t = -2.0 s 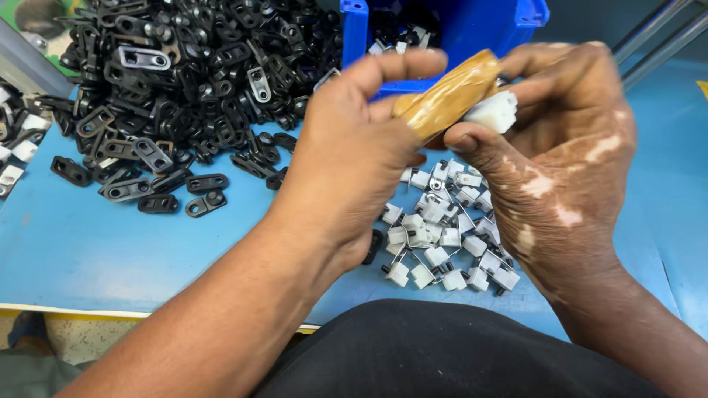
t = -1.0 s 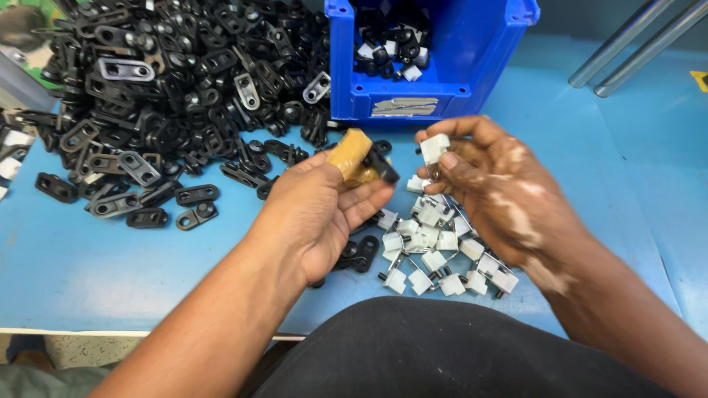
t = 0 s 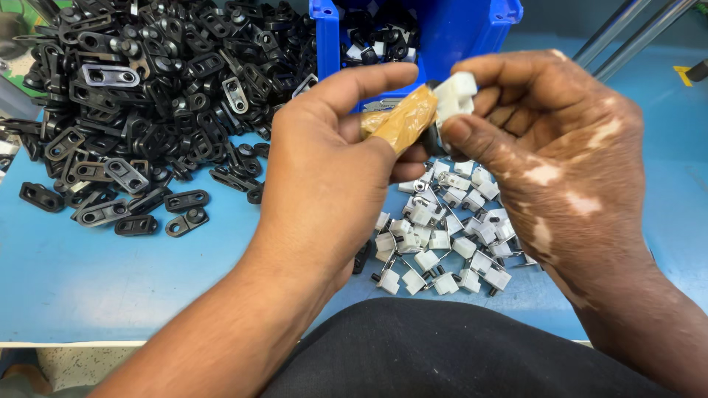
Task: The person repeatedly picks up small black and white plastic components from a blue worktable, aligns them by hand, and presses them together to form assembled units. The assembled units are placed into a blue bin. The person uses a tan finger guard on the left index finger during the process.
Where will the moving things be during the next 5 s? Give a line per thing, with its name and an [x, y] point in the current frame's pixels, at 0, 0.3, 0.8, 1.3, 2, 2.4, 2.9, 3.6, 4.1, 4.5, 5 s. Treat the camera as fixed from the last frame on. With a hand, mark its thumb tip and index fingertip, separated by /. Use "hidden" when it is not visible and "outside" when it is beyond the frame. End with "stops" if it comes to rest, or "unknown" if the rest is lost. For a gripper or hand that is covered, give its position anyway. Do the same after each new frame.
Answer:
white plastic block with metal bracket: [455, 96] [469, 95] [515, 90] [531, 99] [500, 163] [480, 162] [469, 174] hidden hidden hidden hidden
black oval plastic link: [433, 130] [432, 143] [445, 103] [471, 84] [464, 157] [454, 164] [446, 169] hidden hidden hidden hidden
white plastic block with metal bracket: [409, 187] [409, 187] [409, 187] [409, 187] [409, 187] [409, 187] [409, 187] [435, 141] [466, 115] [465, 120] [467, 94]
black oval plastic link: hidden hidden hidden hidden hidden hidden hidden [407, 170] [432, 146] [437, 123] [438, 132]
left hand: [420, 110]/[421, 63] [416, 104]/[436, 64] [419, 88]/[412, 65] [431, 81]/[435, 67] [447, 128]/[447, 96] [454, 135]/[471, 90] [380, 212]/[376, 204] [390, 156]/[399, 145] [410, 112]/[427, 122] [410, 106]/[435, 116] [424, 107]/[431, 71]
right hand: [450, 125]/[467, 79] [455, 120]/[489, 84] [480, 102]/[497, 86] [488, 117]/[508, 94] [476, 200]/[545, 138] [457, 208]/[533, 160] [464, 212]/[452, 172] [425, 150]/[428, 131] [455, 132]/[476, 102] [460, 137]/[468, 100] [452, 117]/[472, 64]

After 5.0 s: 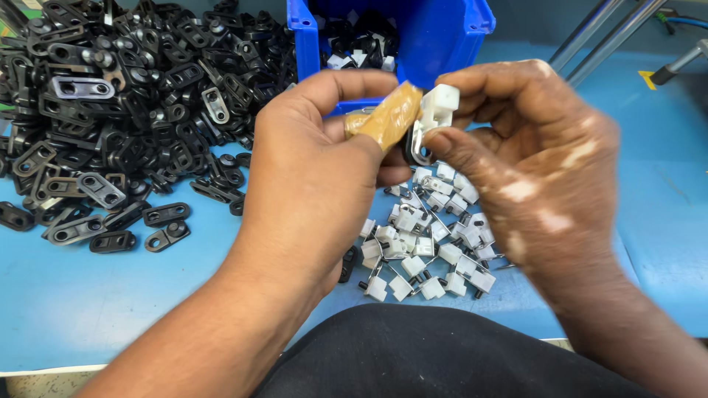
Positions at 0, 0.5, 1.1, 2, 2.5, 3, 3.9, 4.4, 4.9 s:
white plastic block with metal bracket: [439, 107] [491, 79] [552, 116] [494, 148] [458, 114] [425, 120] [419, 128] [423, 124] [415, 124]
black oval plastic link: [414, 144] [441, 131] [481, 97] [427, 124] [399, 139] [394, 76] [414, 103] [416, 100] [419, 98]
left hand: [399, 119]/[405, 84] [446, 79]/[441, 72] [464, 70]/[453, 43] [408, 127]/[408, 95] [390, 103]/[422, 65] [350, 95]/[346, 58] [371, 109]/[387, 70] [385, 140]/[390, 76] [372, 151]/[370, 90]
right hand: [426, 129]/[443, 77] [457, 111]/[503, 62] [487, 124]/[529, 98] [458, 169]/[475, 122] [443, 144]/[447, 97] [383, 122]/[429, 85] [386, 170]/[457, 105] [384, 155]/[444, 101] [391, 148]/[440, 106]

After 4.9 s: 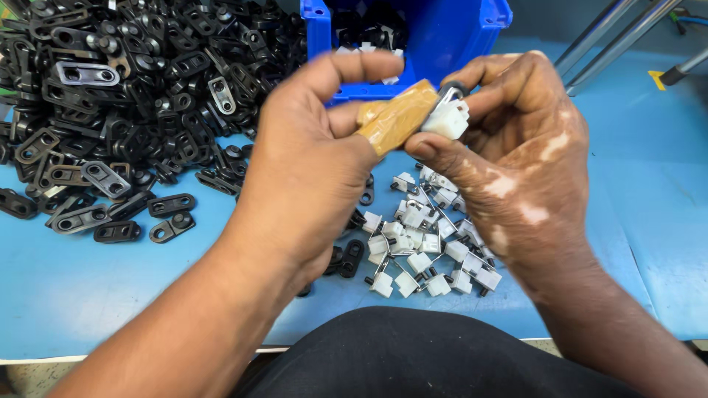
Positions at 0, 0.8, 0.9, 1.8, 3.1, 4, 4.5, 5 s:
white plastic block with metal bracket: [404, 181] [411, 162] [415, 152] [452, 139] [471, 86] [592, 146] [515, 134] [517, 175]
black oval plastic link: hidden [371, 153] [371, 174] [434, 181] [444, 115] [456, 111] [465, 108] [480, 147]
left hand: [393, 146]/[392, 83] [351, 161]/[360, 149] [358, 184]/[370, 164] [399, 169]/[415, 155] [414, 126]/[430, 66] [459, 115]/[459, 66] [420, 113]/[422, 36] [450, 143]/[448, 93]
right hand: [419, 143]/[469, 101] [406, 178]/[413, 157] [412, 176]/[418, 152] [440, 165]/[455, 137] [462, 120]/[484, 63] [509, 145]/[532, 132] [484, 139]/[495, 100] [467, 194]/[536, 140]

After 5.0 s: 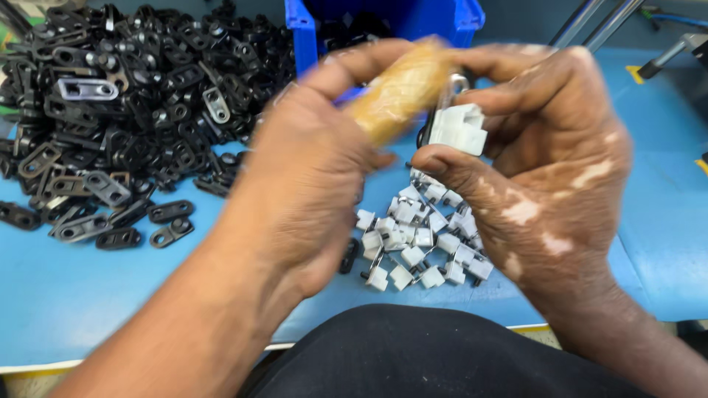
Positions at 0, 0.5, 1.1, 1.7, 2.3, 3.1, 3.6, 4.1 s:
white plastic block with metal bracket: [457, 130] [464, 151] [437, 147] hidden hidden hidden hidden hidden
black oval plastic link: [434, 116] [473, 111] [416, 134] hidden hidden hidden hidden hidden
white plastic block with metal bracket: hidden hidden hidden [403, 163] [415, 121] [449, 64] [449, 71] [469, 82]
black oval plastic link: hidden hidden [356, 186] [353, 173] [388, 140] [444, 110] [418, 123] [419, 134]
left hand: [416, 122]/[413, 78] [418, 137]/[442, 67] [344, 208]/[344, 199] [337, 179]/[345, 148] [363, 112]/[384, 121] [411, 89]/[420, 63] [394, 104]/[397, 66] [398, 114]/[394, 93]
right hand: [426, 158]/[483, 109] [421, 194]/[497, 141] [454, 188]/[452, 138] [398, 179]/[399, 162] [412, 138]/[420, 95] [437, 84]/[429, 53] [423, 101]/[450, 59] [431, 106]/[480, 73]

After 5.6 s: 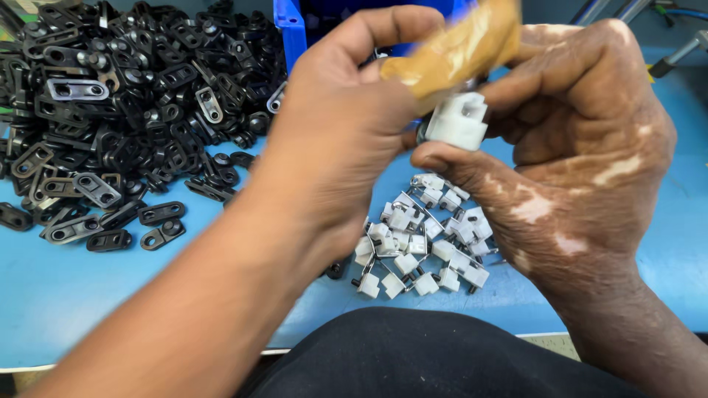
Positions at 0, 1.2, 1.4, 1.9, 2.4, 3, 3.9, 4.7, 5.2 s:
white plastic block with metal bracket: [350, 226] [350, 226] [350, 226] [383, 174] [430, 127] [428, 117] [429, 84] [489, 85] [464, 82]
black oval plastic link: hidden hidden hidden [316, 169] [377, 160] [404, 127] [392, 133] [418, 82] [426, 79]
left hand: [444, 73]/[439, 29] [331, 216]/[325, 195] [324, 225]/[335, 209] [300, 157]/[310, 144] [361, 136]/[388, 135] [377, 113]/[405, 126] [390, 83]/[401, 43] [392, 72]/[401, 21] [388, 86]/[375, 20]
right hand: [434, 146]/[507, 84] [422, 128]/[433, 102] [339, 243]/[364, 209] [379, 180]/[378, 153] [430, 145]/[441, 104] [426, 128]/[426, 89] [402, 113]/[455, 60] [431, 83]/[462, 65] [420, 96]/[451, 57]

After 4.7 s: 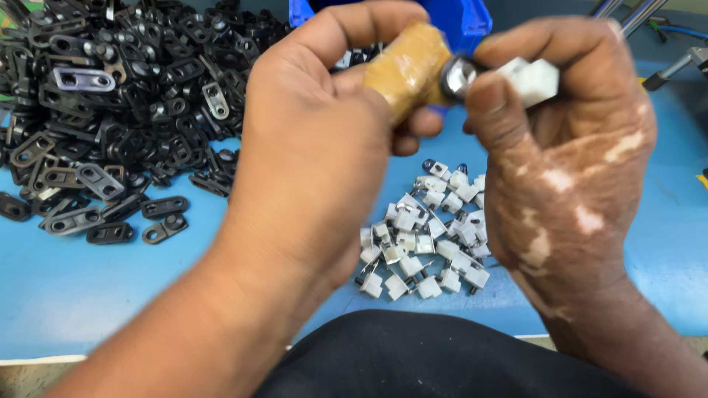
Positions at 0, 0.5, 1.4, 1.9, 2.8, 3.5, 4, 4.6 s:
white plastic block with metal bracket: [529, 82] [500, 79] [472, 116] [435, 137] hidden hidden hidden hidden
black oval plastic link: [456, 77] [459, 76] [468, 89] [437, 116] hidden hidden hidden hidden
white plastic block with metal bracket: hidden hidden hidden hidden [383, 184] [426, 130] [458, 70] [481, 60]
black oval plastic link: hidden hidden hidden hidden [325, 177] [386, 124] [437, 102] [434, 112]
left hand: [431, 67]/[442, 19] [421, 82]/[410, 18] [400, 97]/[430, 27] [386, 153]/[409, 87] [321, 153]/[320, 146] [368, 141]/[407, 131] [435, 111]/[433, 50] [432, 66]/[443, 28]
right hand: [474, 77]/[499, 63] [457, 91]/[486, 56] [450, 146]/[516, 95] [400, 145]/[447, 106] [380, 192]/[393, 189] [425, 145]/[437, 102] [456, 85]/[451, 71] [469, 100]/[508, 56]

